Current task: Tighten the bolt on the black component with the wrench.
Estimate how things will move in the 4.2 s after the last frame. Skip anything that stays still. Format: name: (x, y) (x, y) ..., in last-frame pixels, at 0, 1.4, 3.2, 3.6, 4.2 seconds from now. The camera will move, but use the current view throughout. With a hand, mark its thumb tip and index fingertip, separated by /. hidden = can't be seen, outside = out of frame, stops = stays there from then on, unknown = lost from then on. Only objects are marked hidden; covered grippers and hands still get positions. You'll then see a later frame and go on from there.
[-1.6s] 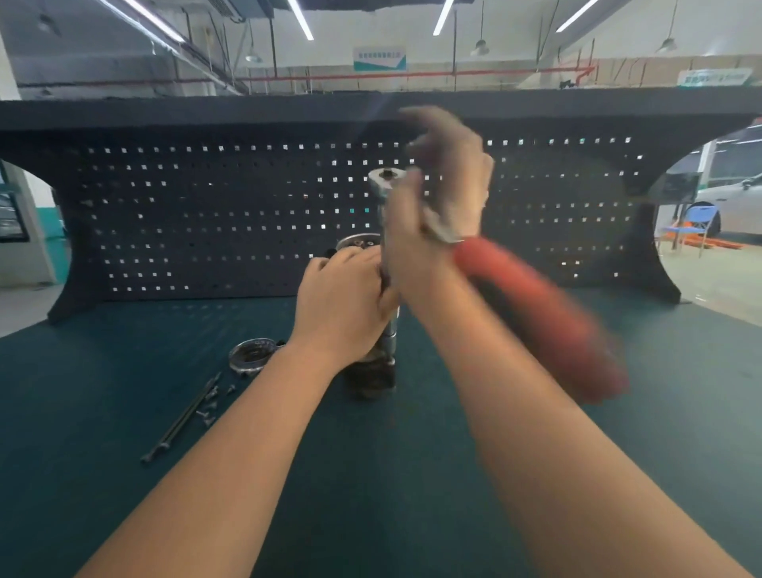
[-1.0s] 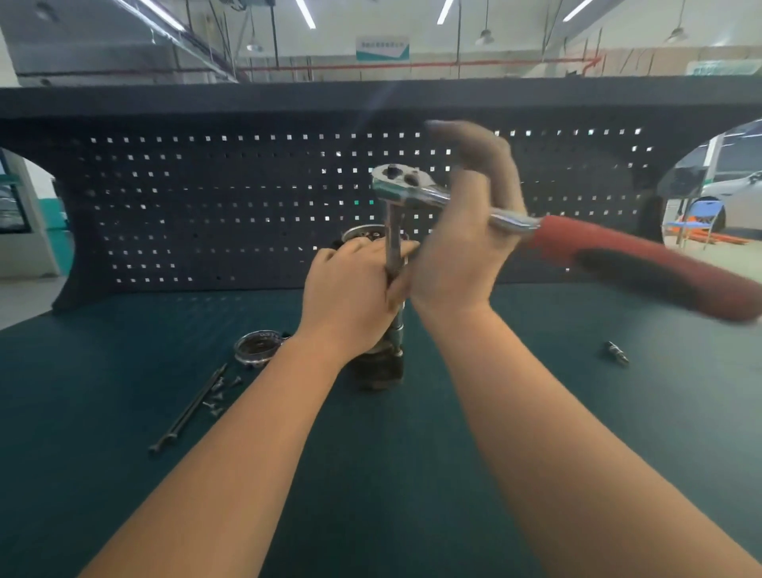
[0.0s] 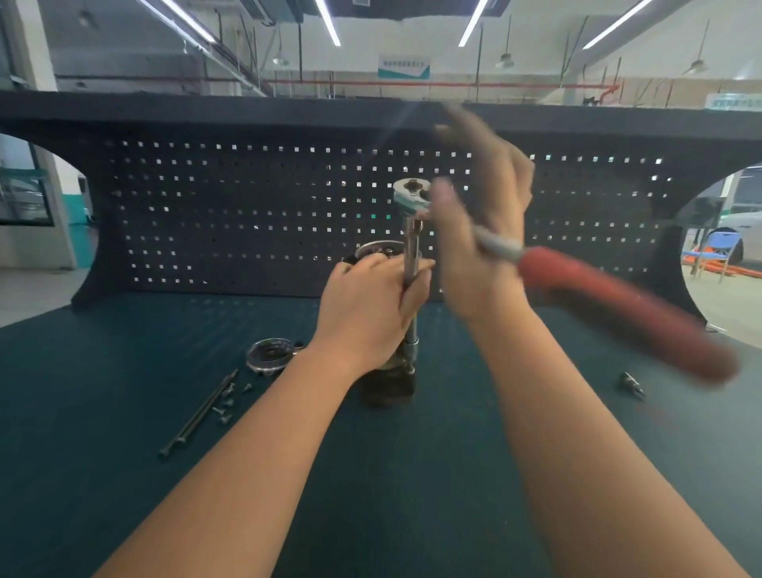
red-handled ratchet wrench: (530, 262) hidden (577, 244) (538, 236) (537, 274)
left hand: (415, 266)/(417, 277) (416, 267)/(412, 281) (445, 277)/(426, 289) (406, 276)/(421, 299) (410, 283)/(418, 282)

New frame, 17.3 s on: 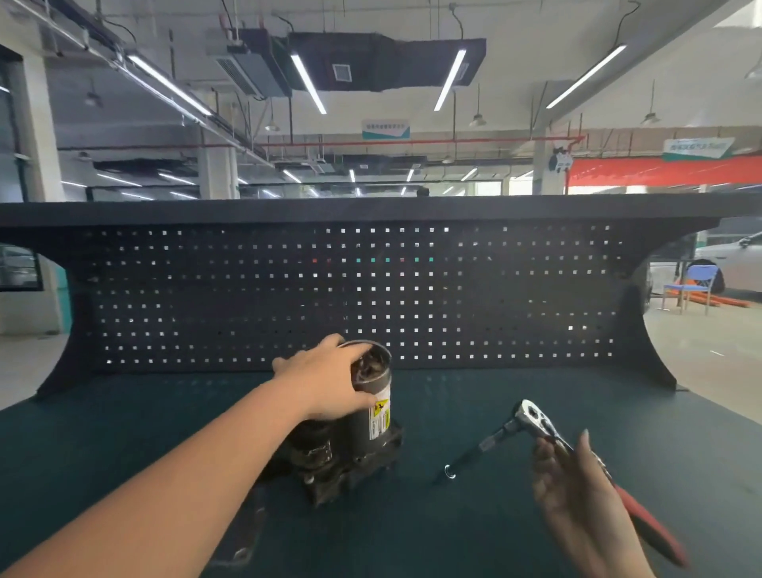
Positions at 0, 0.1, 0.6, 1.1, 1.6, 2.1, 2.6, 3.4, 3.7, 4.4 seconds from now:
red-handled ratchet wrench: (605, 474) (611, 481) (629, 491) (630, 494) (627, 488) (653, 474) (607, 426) (663, 498) (573, 420) (534, 415)
steel extension bar: (488, 442) (487, 443) (500, 445) (502, 447) (497, 446) (515, 443) (544, 437) (379, 409) (409, 432) (507, 455)
bit socket: (446, 473) (448, 473) (459, 478) (464, 480) (470, 484) (446, 473) (405, 456) (397, 462) (442, 536) hidden
motor and black compressor assembly: (345, 429) (361, 440) (373, 494) (361, 491) (374, 498) (349, 512) stops
left hand: (380, 395)/(374, 341) (399, 417)/(399, 352) outside/(411, 469) (385, 576)/(407, 526) outside/(436, 516) (574, 443)/(571, 447) (612, 441)/(574, 431) (345, 304)/(374, 369) (389, 337)/(410, 348) (495, 513)/(496, 554)
right hand: (583, 435)/(543, 430) (577, 428)/(542, 425) (574, 432)/(560, 433) (575, 432)/(557, 433) (570, 427)/(549, 430) (580, 399)/(573, 437) (675, 444)/(609, 446) (570, 409)/(587, 446) (482, 444)/(452, 440) (490, 450)/(503, 473)

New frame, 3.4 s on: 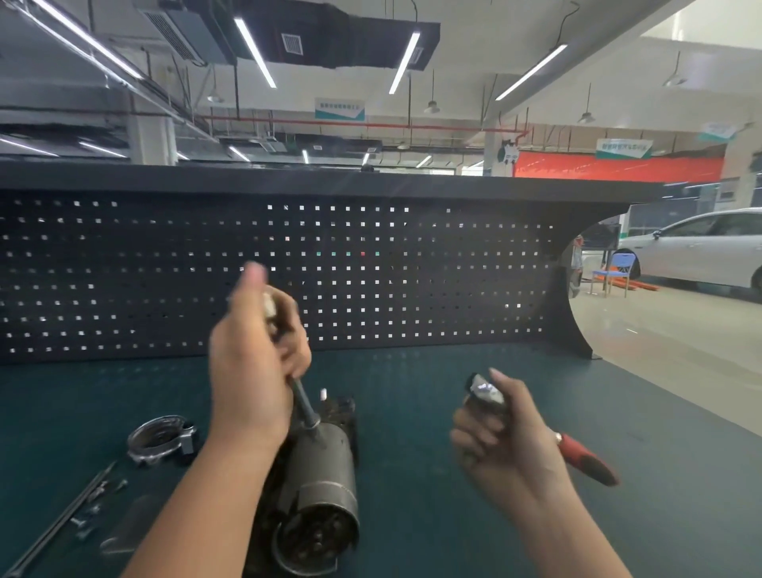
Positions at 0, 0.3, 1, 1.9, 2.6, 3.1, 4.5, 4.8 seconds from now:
red-handled ratchet wrench: (557, 441) (484, 381) (457, 384) (498, 351) (432, 494) (435, 507) (443, 494) (425, 498)
steel extension bar: (289, 369) (334, 396) (433, 414) (476, 440) hidden hidden (467, 441) (467, 441)
bit socket: (313, 424) (365, 493) hidden (349, 409) (369, 414) (362, 416) (376, 425) (374, 420)
left hand: (259, 266)/(293, 335) (317, 306)/(337, 317) (417, 470)/(414, 506) (343, 419)/(358, 407) (365, 428)/(371, 405) (368, 435)/(363, 422) (368, 446)/(388, 426) (365, 436)/(380, 442)
right hand: (485, 369)/(499, 402) (405, 406)/(379, 405) (419, 415)/(429, 434) (453, 353)/(438, 392) (388, 390)/(387, 422) (387, 398)/(396, 430) (383, 405)/(396, 443) (386, 398)/(389, 436)

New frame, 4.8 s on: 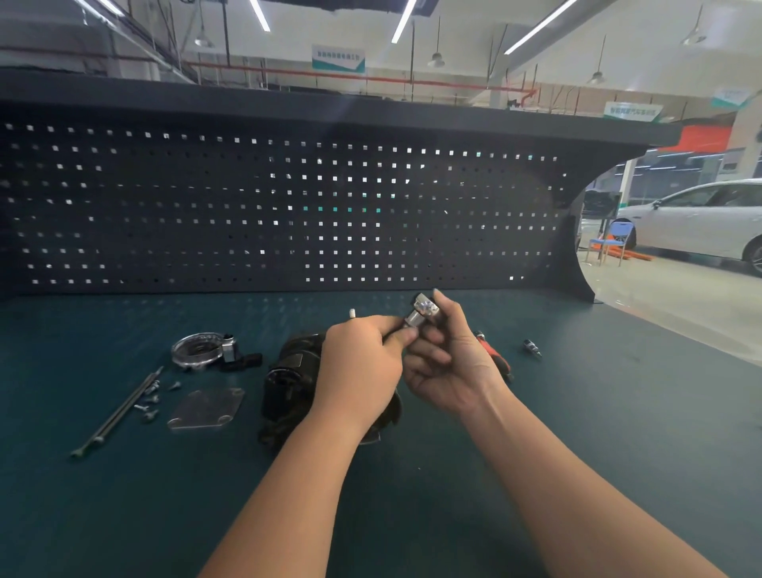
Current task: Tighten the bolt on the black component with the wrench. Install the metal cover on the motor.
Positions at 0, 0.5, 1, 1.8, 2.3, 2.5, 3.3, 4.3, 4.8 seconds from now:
red-handled ratchet wrench: (483, 343) (539, 334) (464, 368) (489, 409) (488, 407) (488, 406) stops
bit socket: (412, 319) (419, 355) (424, 380) (450, 370) stops
motor and black compressor assembly: (312, 384) (312, 384) (312, 384) (312, 384) (312, 384) (312, 384) (333, 371) (312, 351) (316, 353)
round metal motor cover: (199, 349) (199, 349) (199, 349) (199, 349) (211, 346) (194, 319) (403, 349) (364, 216) (349, 252)
left hand: (411, 323)/(425, 328) (331, 316)/(326, 318) (310, 360)/(308, 344) (246, 405)/(213, 399) (213, 359)/(204, 352) (204, 324)/(181, 321) (343, 427)/(260, 352) (286, 287)/(255, 299) (294, 286)/(273, 296)
right hand: (431, 290)/(435, 320) (455, 299)/(456, 314) (430, 382)/(437, 380) (488, 380)/(459, 379) (395, 353)/(385, 330) (396, 350)/(386, 323) (400, 323)/(376, 319) (369, 186)/(342, 244) (333, 205)/(323, 238)

